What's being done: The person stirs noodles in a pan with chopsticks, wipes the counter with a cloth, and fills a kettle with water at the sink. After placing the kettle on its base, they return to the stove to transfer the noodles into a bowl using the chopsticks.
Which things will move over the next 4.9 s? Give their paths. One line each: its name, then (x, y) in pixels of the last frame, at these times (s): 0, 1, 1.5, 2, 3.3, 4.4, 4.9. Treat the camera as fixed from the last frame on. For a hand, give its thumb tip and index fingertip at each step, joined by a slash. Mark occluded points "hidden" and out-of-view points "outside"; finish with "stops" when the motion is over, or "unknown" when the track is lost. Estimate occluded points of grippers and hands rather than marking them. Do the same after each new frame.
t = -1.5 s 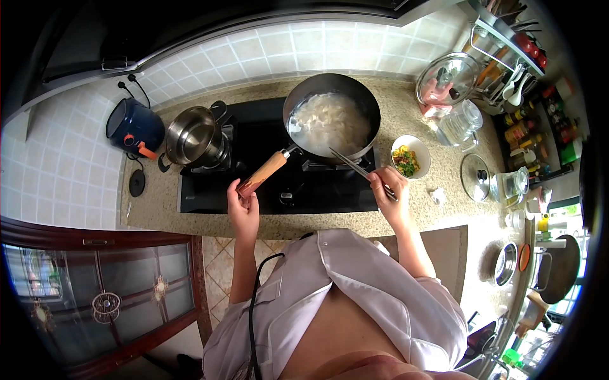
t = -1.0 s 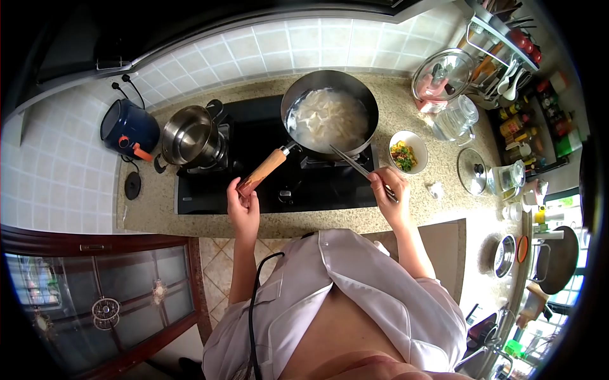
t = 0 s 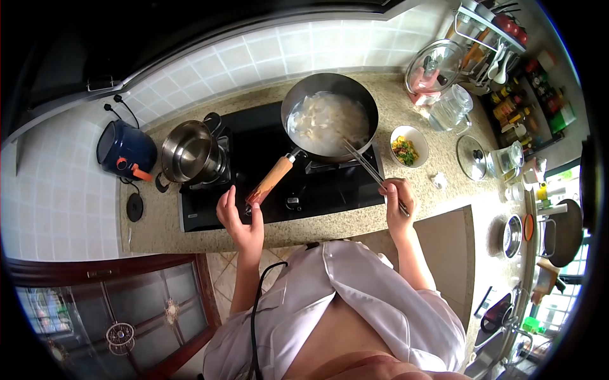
pair of metal chopsticks: (373, 173) (454, 304) (459, 372) (469, 378) (495, 364) stops
left hand: (253, 206)/(236, 187) (408, 283)/(415, 278) (460, 348)/(463, 346) (483, 350)/(485, 351) (497, 330)/(493, 330) stops
right hand: (389, 184)/(386, 185) (453, 311)/(451, 312) (456, 379)/(453, 377) outside (492, 371)/(491, 370) stops

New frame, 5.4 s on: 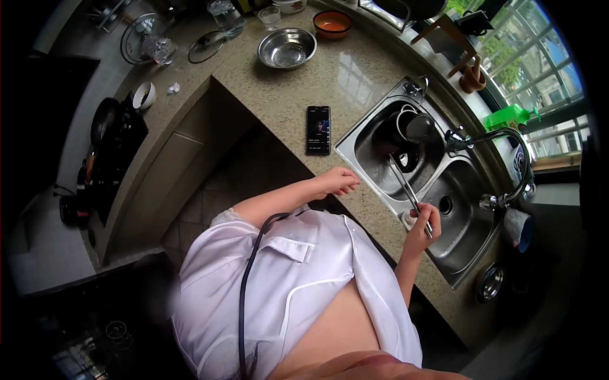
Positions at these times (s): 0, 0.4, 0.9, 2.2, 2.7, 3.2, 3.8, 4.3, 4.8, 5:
pair of metal chopsticks: (411, 195) (299, 182) (154, 192) (88, 118) (96, 120) (90, 136) (95, 118) (93, 128) (92, 128) (93, 119)
pale noodles: (101, 129) (101, 129) (101, 129) (98, 129) (114, 124) (106, 126) (114, 122) stops
left hand: (356, 182)/(358, 184) (256, 189)/(263, 189) (165, 218)/(169, 217) (113, 175)/(114, 173) (107, 180)/(109, 178) (109, 174)/(111, 172) stops
right hand: (427, 206)/(419, 207) (316, 187)/(312, 188) (157, 187)/(160, 192) (87, 114)/(89, 114) (94, 119)/(97, 119) (89, 135)/(91, 134) (96, 116)/(97, 115) (91, 124)/(94, 125) (93, 129)/(93, 127) (94, 119)/(94, 118)

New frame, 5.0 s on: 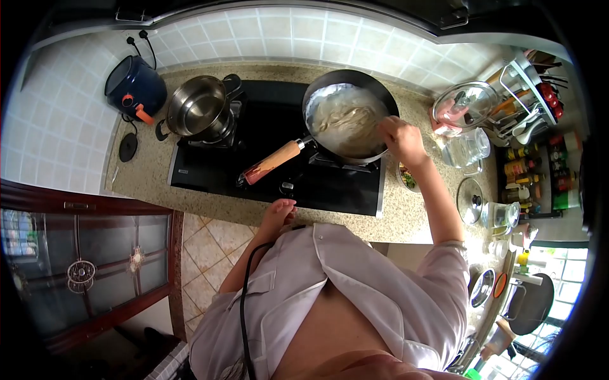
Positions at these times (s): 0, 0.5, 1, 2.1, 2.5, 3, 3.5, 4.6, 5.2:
pair of metal chopsticks: (381, 126) (379, 139) (397, 156) (427, 202) (418, 217) (389, 265) (382, 352) outside outside
left hand: (291, 206)/(294, 202) (294, 205)/(297, 203) (298, 206)/(301, 204) (344, 219)/(344, 219) (338, 223)/(341, 222) (313, 244)/(315, 245) (336, 296)/(337, 296) outside (436, 372)/(436, 370)
right hand: (385, 132)/(385, 130) (383, 130)/(383, 135) (406, 159)/(405, 158) (447, 211)/(440, 210) (437, 228)/(431, 227) (400, 277)/(393, 274) (383, 363)/(380, 358) outside outside

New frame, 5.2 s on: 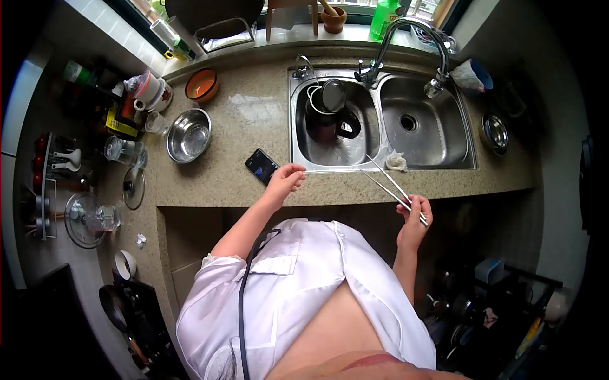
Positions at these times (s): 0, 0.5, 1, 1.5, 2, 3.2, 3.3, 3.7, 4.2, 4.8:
pair of metal chopsticks: (397, 192) (413, 139) (397, 136) (388, 142) (380, 135) (374, 134) (373, 134) (372, 133) (369, 132) (368, 126)
left hand: (302, 174)/(304, 171) (296, 119)/(299, 118) (288, 89)/(290, 90) (295, 76)/(301, 81) (296, 70)/(305, 77) (301, 72)/(308, 79) stops
right hand: (417, 198)/(410, 198) (430, 137)/(424, 140) (414, 136)/(408, 137) (406, 142)/(401, 144) (396, 134)/(392, 137) (390, 133)/(386, 136) unknown

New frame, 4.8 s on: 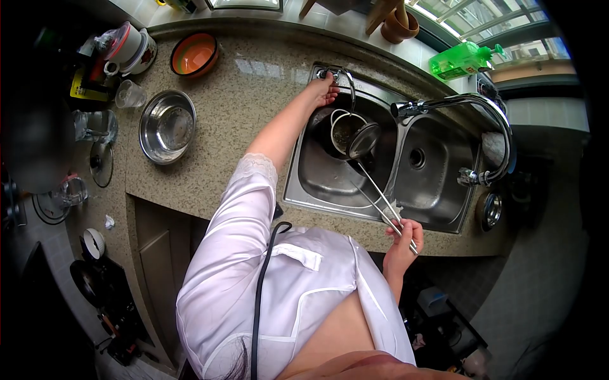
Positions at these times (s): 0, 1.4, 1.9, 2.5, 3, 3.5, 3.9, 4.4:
pair of metal chopsticks: (389, 214) (385, 210) (386, 212) (388, 221) (393, 234) (398, 221) (341, 189) (313, 202)
maroon and black electric kettle: (349, 138) (349, 138) (349, 138) (350, 138) (346, 137) (360, 155) (360, 155) (347, 137)
left hand: (330, 72)/(336, 85) (331, 70)/(334, 85) (338, 70)/(332, 80) (359, 126)/(334, 110) (337, 123)/(320, 105) (354, 177)/(357, 186) (342, 185)/(352, 192) (320, 202)/(325, 207)
right hand: (408, 223)/(401, 222) (401, 220)/(396, 218) (402, 221)/(396, 220) (402, 229)/(396, 228) (407, 242)/(401, 240) (401, 235)/(398, 231) (354, 218)/(358, 209) (355, 166)/(359, 161)

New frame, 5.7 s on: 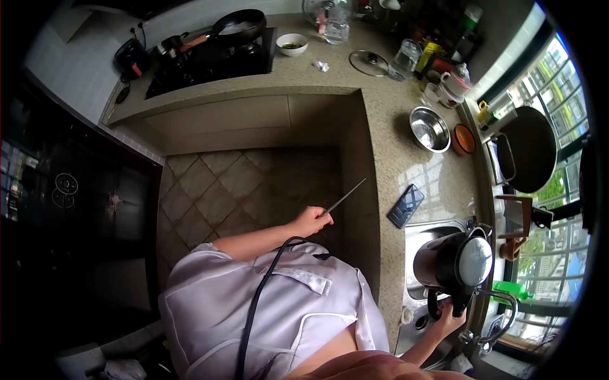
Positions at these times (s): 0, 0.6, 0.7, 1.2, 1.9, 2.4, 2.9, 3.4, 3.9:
pair of metal chopsticks: (341, 200) (158, 179) (147, 184) (117, 205) (94, 162) (93, 147) (91, 145) (90, 144) (94, 139)
maroon and black electric kettle: (453, 263) (215, 118) (186, 107) (118, 92) (105, 86) stops
left hand: (330, 215)/(330, 223) (163, 188)/(166, 191) (152, 189)/(156, 192) (123, 204)/(126, 204) (95, 164)/(97, 163) (92, 146)/(94, 149) (91, 145)/(92, 146) stops
right hand: (450, 299)/(450, 298) (220, 127)/(231, 127) (187, 110)/(198, 110) (121, 85)/(125, 84) (105, 83)/(108, 83) (106, 82)/(109, 82) (105, 86)/(109, 86) stops

